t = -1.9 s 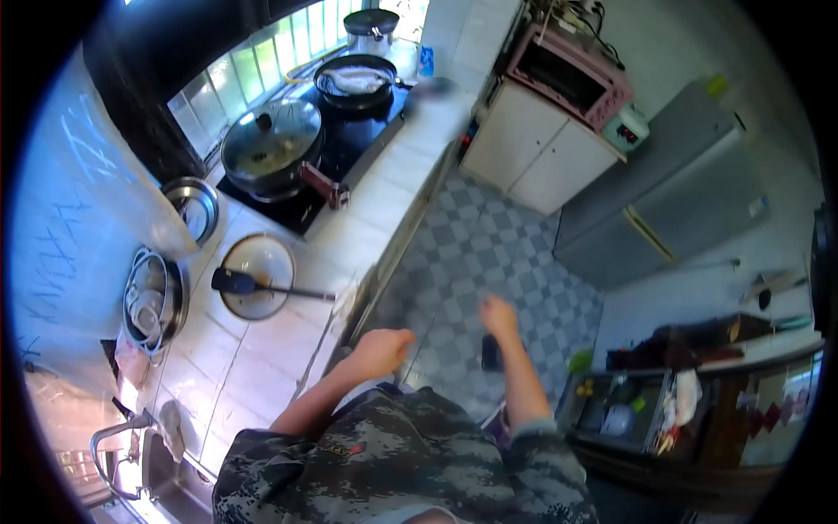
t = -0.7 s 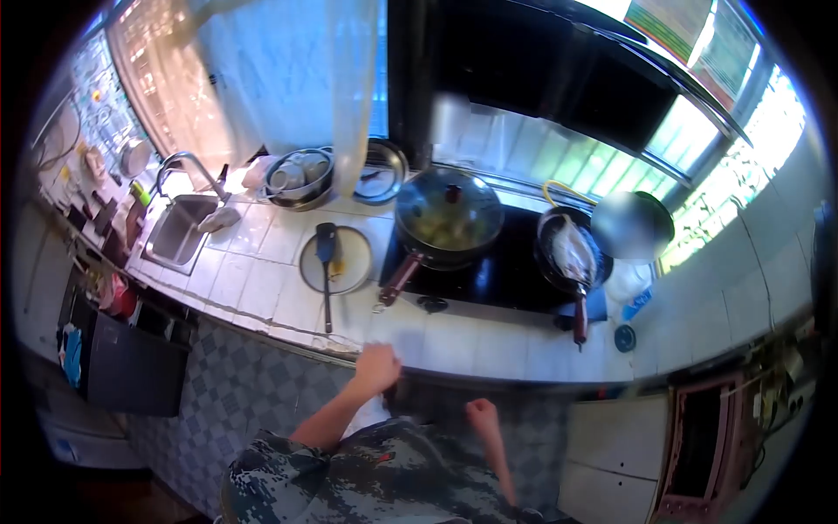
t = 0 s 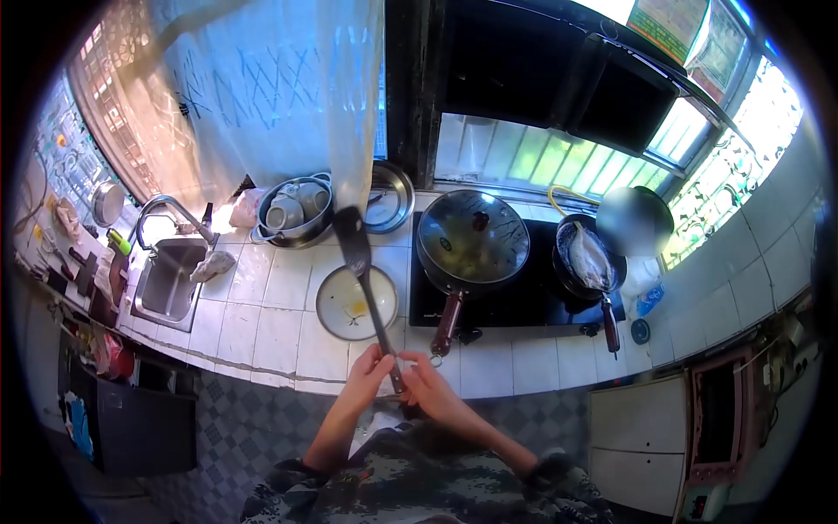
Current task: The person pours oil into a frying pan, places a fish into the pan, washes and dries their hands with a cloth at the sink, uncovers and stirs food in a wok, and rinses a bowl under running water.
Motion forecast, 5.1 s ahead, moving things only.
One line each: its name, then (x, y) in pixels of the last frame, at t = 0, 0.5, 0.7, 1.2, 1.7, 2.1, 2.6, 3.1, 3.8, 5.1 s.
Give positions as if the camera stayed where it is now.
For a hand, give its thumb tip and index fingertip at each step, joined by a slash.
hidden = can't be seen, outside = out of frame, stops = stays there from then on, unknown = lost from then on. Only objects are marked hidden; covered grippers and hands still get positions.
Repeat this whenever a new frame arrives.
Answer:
black spatula: (371, 299) (558, 266) (582, 297) (580, 303) (552, 289) (525, 280) (526, 277) (512, 275) (512, 267) (501, 270)
glass wok lid: (473, 237) (474, 236) (471, 238) (471, 217) (304, 269) (313, 289) (323, 279) stops
left hand: (390, 358)/(393, 356) (492, 230)/(477, 217) (498, 227)/(484, 213) (473, 195)/(459, 188) (299, 250)/(288, 255) (308, 272)/(298, 278) (322, 265)/(304, 267) (455, 351)/(456, 356) (475, 338)/(471, 346) (451, 323)/(477, 340)
right hand: (403, 377)/(400, 360) (544, 344)/(540, 322) (569, 364)/(562, 347) (565, 370)/(565, 349) (548, 358)/(549, 339) (529, 342)/(532, 322) (545, 339)/(553, 316) (550, 276)/(542, 269) (544, 255)/(540, 252) (533, 275)/(530, 273)

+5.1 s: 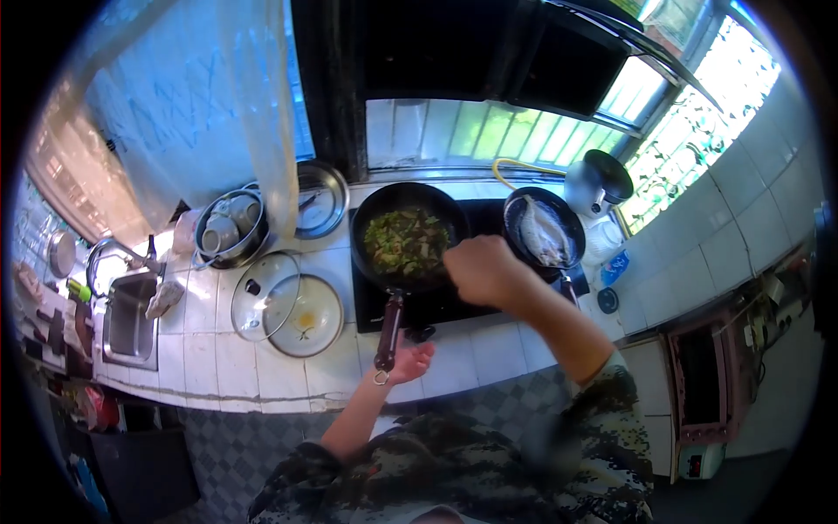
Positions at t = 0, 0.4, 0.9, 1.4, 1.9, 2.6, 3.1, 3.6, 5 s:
black spatula: (439, 270) (421, 248) (440, 271) (424, 248) (435, 228) (419, 247) (434, 250) (430, 252) (452, 209)
left hand: (399, 326)/(429, 341) (418, 330)/(414, 336) (418, 328)/(415, 334) (419, 328)/(423, 327) (414, 327)/(417, 328) (410, 327)/(416, 328) (411, 326)/(417, 327) (413, 327)/(417, 328) (337, 232)/(318, 207)
right hand: (469, 279)/(467, 276) (430, 281)/(434, 274) (479, 274)/(477, 275) (461, 252)/(462, 254) (459, 240)/(463, 240) (468, 227)/(450, 225) (468, 233)/(467, 229) (462, 249)/(463, 251) (496, 227)/(492, 212)

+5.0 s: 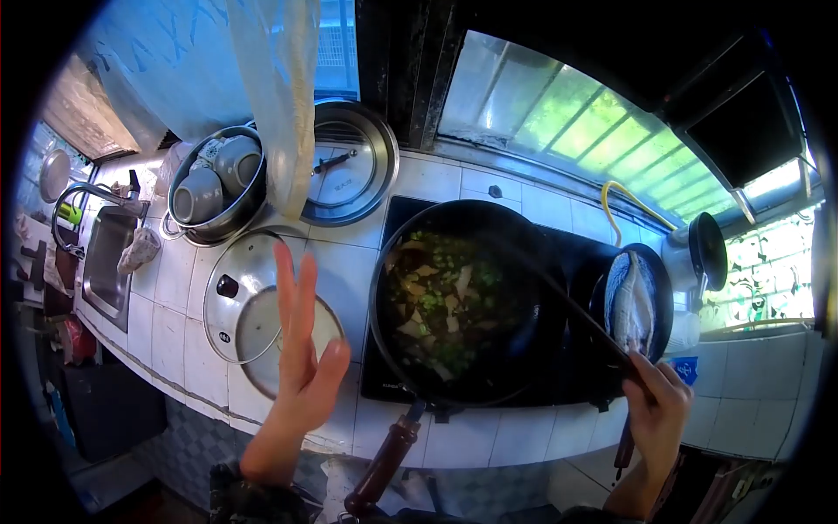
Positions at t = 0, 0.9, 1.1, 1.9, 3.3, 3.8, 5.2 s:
black spatula: (574, 304) (581, 323) (582, 319) (536, 421) (551, 295) (598, 281) (487, 331)
black wok with brown handle: (465, 304) (465, 304) (465, 304) (469, 299) (476, 311) (478, 309) (480, 319)
left hand: (347, 339)/(314, 262) (330, 419)/(384, 399) (310, 435)/(357, 410) (386, 462)/(413, 455) (388, 491)/(399, 449) (375, 478)/(388, 443) (370, 470)/(364, 455)
right hand: (628, 381)/(634, 354) (614, 404)/(624, 385) (617, 399)/(625, 382) (611, 433)/(586, 413) (586, 309)/(601, 307) (632, 289)/(654, 287) (574, 291)/(584, 278)

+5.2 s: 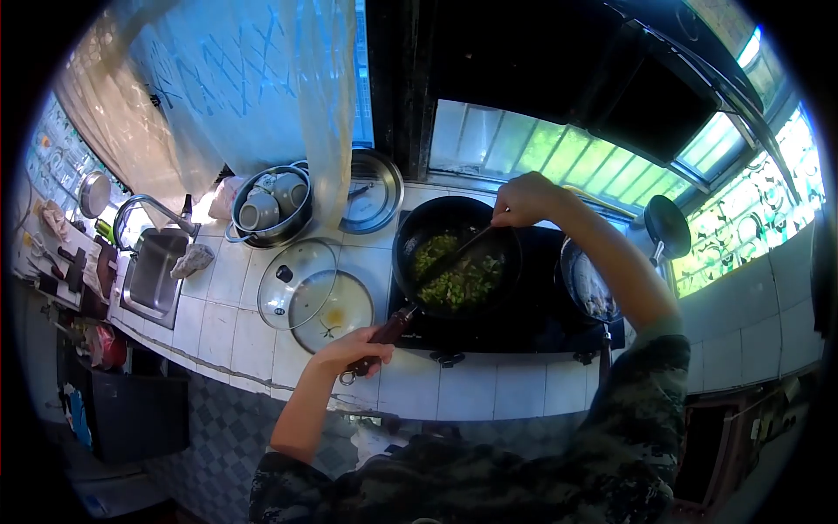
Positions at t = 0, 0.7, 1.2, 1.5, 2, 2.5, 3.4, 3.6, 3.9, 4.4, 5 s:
black spatula: (457, 254) (503, 267) (489, 280) (473, 279) (504, 253) (498, 267) (493, 258) (500, 270) (477, 293) stops
left hand: (393, 351)/(389, 349) (437, 368)/(432, 360) (449, 370)/(444, 362) (455, 373)/(450, 363) (453, 371)/(447, 367) (453, 371)/(447, 366) (420, 361)/(419, 357) (389, 358)/(399, 353) (363, 394)/(362, 383) (336, 378)/(333, 376) (258, 219)/(257, 191)
right hand: (498, 223)/(508, 220) (527, 247)/(530, 247) (494, 260)/(498, 259) (470, 255)/(479, 254) (513, 229)/(515, 224) (512, 240)/(512, 232) (519, 285)/(521, 277) (524, 315)/(530, 297) (508, 334)/(519, 313) (528, 364)/(533, 350) (315, 439)/(317, 432)

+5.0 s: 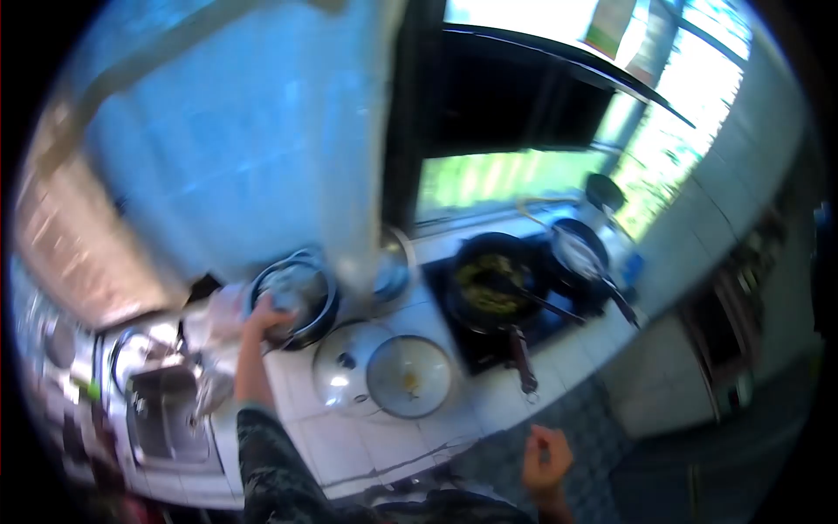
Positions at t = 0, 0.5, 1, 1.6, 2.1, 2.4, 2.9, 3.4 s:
small grey bowl: (284, 309) (284, 311) (290, 300) (253, 456) (181, 458) (165, 432) (155, 417) (160, 419)
left hand: (292, 317)/(272, 290) (287, 309)/(271, 293) (296, 316)/(281, 288) (268, 482)/(233, 479) (173, 466)/(175, 457) (160, 441)/(161, 439) (150, 425)/(152, 424) (155, 428)/(157, 426)
right hand: (535, 437)/(536, 429) (487, 441)/(487, 432) (473, 440)/(470, 430) (276, 453)/(272, 459) (180, 422)/(185, 414) (172, 322)/(176, 323) (182, 307)/(184, 308) (183, 316)/(184, 308)

